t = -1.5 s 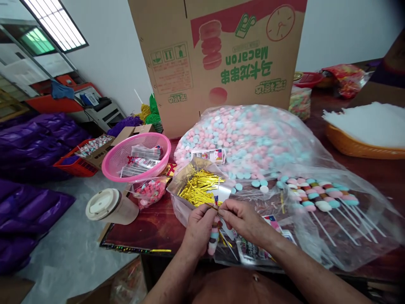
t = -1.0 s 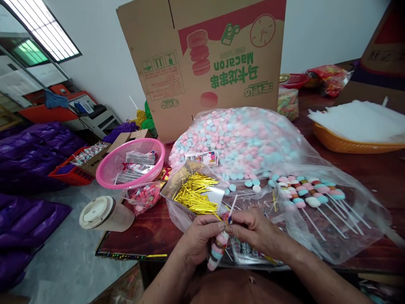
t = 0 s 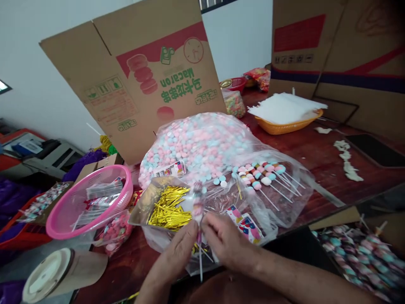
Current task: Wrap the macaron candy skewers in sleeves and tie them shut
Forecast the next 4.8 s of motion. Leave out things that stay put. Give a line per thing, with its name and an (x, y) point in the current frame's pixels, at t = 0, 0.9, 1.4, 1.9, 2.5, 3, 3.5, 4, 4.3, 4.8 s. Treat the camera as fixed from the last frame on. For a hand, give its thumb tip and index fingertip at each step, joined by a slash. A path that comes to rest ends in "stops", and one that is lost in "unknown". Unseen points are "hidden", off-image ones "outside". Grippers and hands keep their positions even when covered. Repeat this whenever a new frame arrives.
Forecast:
printed clear sleeve: hidden (228, 210) (227, 210) (229, 205) (224, 201) (224, 212) (228, 208) (225, 206) (219, 212) (207, 202)
macaron candy skewer: hidden hidden hidden hidden (269, 178) (263, 210) (247, 220) (226, 206) (216, 212) (203, 199)
left hand: (189, 221)/(203, 226) (231, 217)/(228, 219) (227, 217)/(223, 214) (232, 216)/(228, 209) (213, 211)/(219, 207) (216, 210)/(222, 206) (245, 234)/(233, 219) (186, 198)/(176, 195) (199, 185)/(204, 186) (210, 192)/(220, 205)
right hand: (204, 220)/(209, 229) outside (230, 211)/(234, 220) (236, 206)/(243, 218) (294, 189)/(291, 193) (313, 212)/(302, 214) (279, 222)/(279, 231) (255, 216)/(258, 226) (234, 226)/(238, 238) (226, 222)/(227, 233)

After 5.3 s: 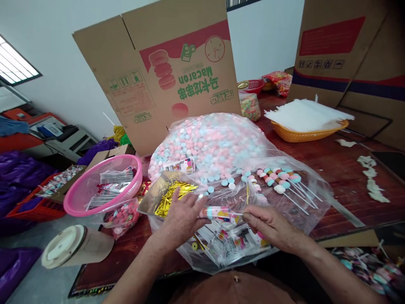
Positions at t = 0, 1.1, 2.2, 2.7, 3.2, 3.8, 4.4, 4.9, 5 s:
printed clear sleeve: (221, 214) (208, 233) (157, 261) (178, 242) (198, 250) (197, 260) (200, 234) (204, 199) (206, 194)
macaron candy skewer: (214, 213) (206, 238) (157, 264) (178, 244) (198, 252) (197, 258) (200, 234) (204, 201) (206, 197)
gold twist tie: hidden hidden hidden (188, 215) (194, 222) (197, 217) (203, 219) (209, 220) (208, 217)
left hand: (206, 219)/(205, 198) (214, 226)/(213, 235) (160, 235)/(163, 235) (180, 219)/(183, 220) (201, 226)/(203, 233) (199, 230)/(201, 217) (159, 203)/(197, 207) (212, 217)/(221, 220) (209, 213)/(216, 212)
right hand: (244, 214)/(250, 228) (218, 207)/(217, 212) (187, 211)/(188, 216) (193, 210)/(194, 217) (199, 225)/(188, 207) (199, 231)/(205, 240) (216, 225)/(218, 235) (208, 219)/(217, 230) (210, 216)/(220, 235)

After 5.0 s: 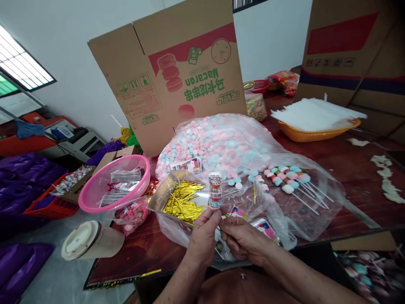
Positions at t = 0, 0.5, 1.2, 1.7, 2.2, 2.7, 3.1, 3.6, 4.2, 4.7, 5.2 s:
printed clear sleeve: (216, 193) (349, 205) hidden hidden hidden hidden hidden hidden hidden hidden hidden
macaron candy skewer: (216, 195) (348, 208) hidden hidden hidden hidden hidden hidden hidden hidden hidden
printed clear sleeve: hidden (242, 214) (235, 218) (245, 220) (249, 209) (243, 208) (253, 214) (229, 201) (226, 199) (226, 203) (217, 198)
macaron candy skewer: hidden hidden hidden hidden (284, 180) (278, 208) (260, 216) (237, 208) (228, 201) (225, 202) (214, 196)
left hand: (220, 210)/(226, 210) (255, 230)/(251, 237) (235, 224)/(237, 228) (242, 226)/(240, 232) (237, 215)/(240, 215) (227, 211)/(234, 209) (238, 208)/(240, 200) (233, 183)/(232, 184) (226, 189)/(232, 194) (228, 188)/(237, 201) (252, 212)/(261, 221)
right hand: (221, 214)/(230, 233) (332, 225)/(326, 224) (244, 215)/(241, 215) (247, 219)/(250, 226) (295, 190)/(293, 195) (322, 220)/(304, 214) (295, 228)/(285, 231) (256, 226)/(253, 237) (253, 223)/(250, 231) (249, 221)/(243, 225) (248, 222)/(245, 229)

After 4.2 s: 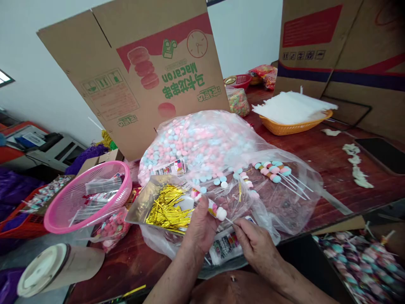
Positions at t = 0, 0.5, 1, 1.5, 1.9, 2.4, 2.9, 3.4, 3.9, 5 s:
printed clear sleeve: (208, 203) (208, 207) (198, 203) (216, 222) (216, 222) (207, 258) (209, 259) (152, 283) (176, 260) (201, 261)
macaron candy skewer: (210, 205) (207, 207) (196, 202) (211, 223) (213, 229) (206, 261) (209, 261) (152, 286) (176, 263) (200, 264)
gold twist tie: hidden hidden hidden hidden hidden hidden hidden hidden (189, 227) (201, 230)
left hand: (206, 193)/(214, 198) (208, 192)/(218, 205) (234, 216)/(243, 223) (216, 229)/(214, 226) (220, 222)/(224, 226) (223, 234)/(228, 240) (210, 263)/(206, 273) (159, 251)/(165, 251) (174, 234)/(178, 232) (200, 235)/(206, 227)
right hand: (235, 227)/(233, 235) (232, 225)/(227, 228) (231, 225)/(228, 233) (246, 219)/(247, 231) (227, 214)/(223, 208) (221, 216)/(225, 225) (218, 255)/(218, 264) (189, 213)/(191, 215) (197, 226)/(200, 230) (204, 234)/(212, 241)

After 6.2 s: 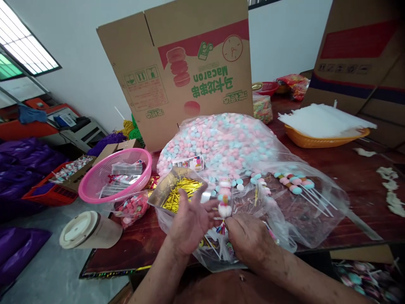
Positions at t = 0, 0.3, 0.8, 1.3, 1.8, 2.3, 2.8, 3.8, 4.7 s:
printed clear sleeve: (225, 201) (222, 199) (285, 205) hidden hidden hidden hidden hidden hidden
macaron candy skewer: (225, 199) (222, 198) (285, 205) hidden hidden hidden hidden hidden hidden
printed clear sleeve: hidden hidden hidden (248, 217) (244, 207) (250, 208) (249, 201) (259, 211) (230, 204)
macaron candy skewer: hidden hidden hidden hidden hidden hidden (291, 180) (260, 213) (225, 199)
left hand: (180, 190)/(211, 191) (230, 220)/(238, 230) (274, 250)/(266, 242) (248, 217)/(248, 224) (243, 221)/(238, 216) (245, 214)/(244, 213) (235, 209)/(238, 208) (237, 198)/(236, 186) (242, 196)/(239, 201)
right hand: (237, 217)/(235, 226) (228, 216)/(232, 228) (284, 217)/(279, 213) (397, 275)/(395, 272) (249, 208)/(254, 217) (254, 207)/(256, 217) (310, 183)/(305, 188) (301, 233)/(293, 237) (248, 225)/(248, 239)

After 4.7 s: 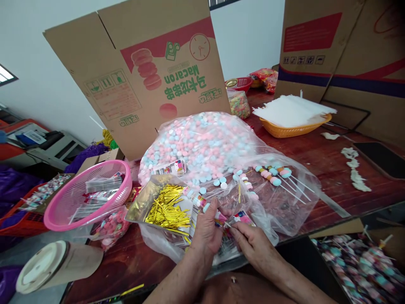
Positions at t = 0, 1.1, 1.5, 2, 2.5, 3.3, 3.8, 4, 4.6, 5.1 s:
printed clear sleeve: (210, 209) (215, 220) (215, 231) (186, 239) (158, 246) (150, 270) (171, 256) (180, 256) (185, 278) (207, 214)
macaron candy skewer: (204, 205) (211, 225) (212, 235) (184, 244) (156, 252) (150, 274) (171, 260) (180, 259) (185, 278) (207, 214)
gold twist tie: hidden hidden hidden hidden hidden hidden (170, 233) (178, 229) (192, 243) hidden
left hand: (219, 200)/(219, 205) (222, 221)/(221, 225) (230, 235)/(228, 241) (221, 261)/(219, 271) (163, 243)/(166, 239) (153, 243)/(157, 244) (171, 231)/(178, 230) (179, 234)/(187, 229) (190, 248)/(198, 234) (193, 220)/(194, 212)
right hand: (229, 228)/(231, 242) (237, 210)/(232, 211) (220, 220)/(226, 231) (223, 251)/(220, 252) (184, 213)/(188, 218) (185, 214)/(182, 213) (174, 236)/(180, 241) (181, 230)/(188, 237) (188, 249)/(193, 263) (209, 227)/(212, 234)

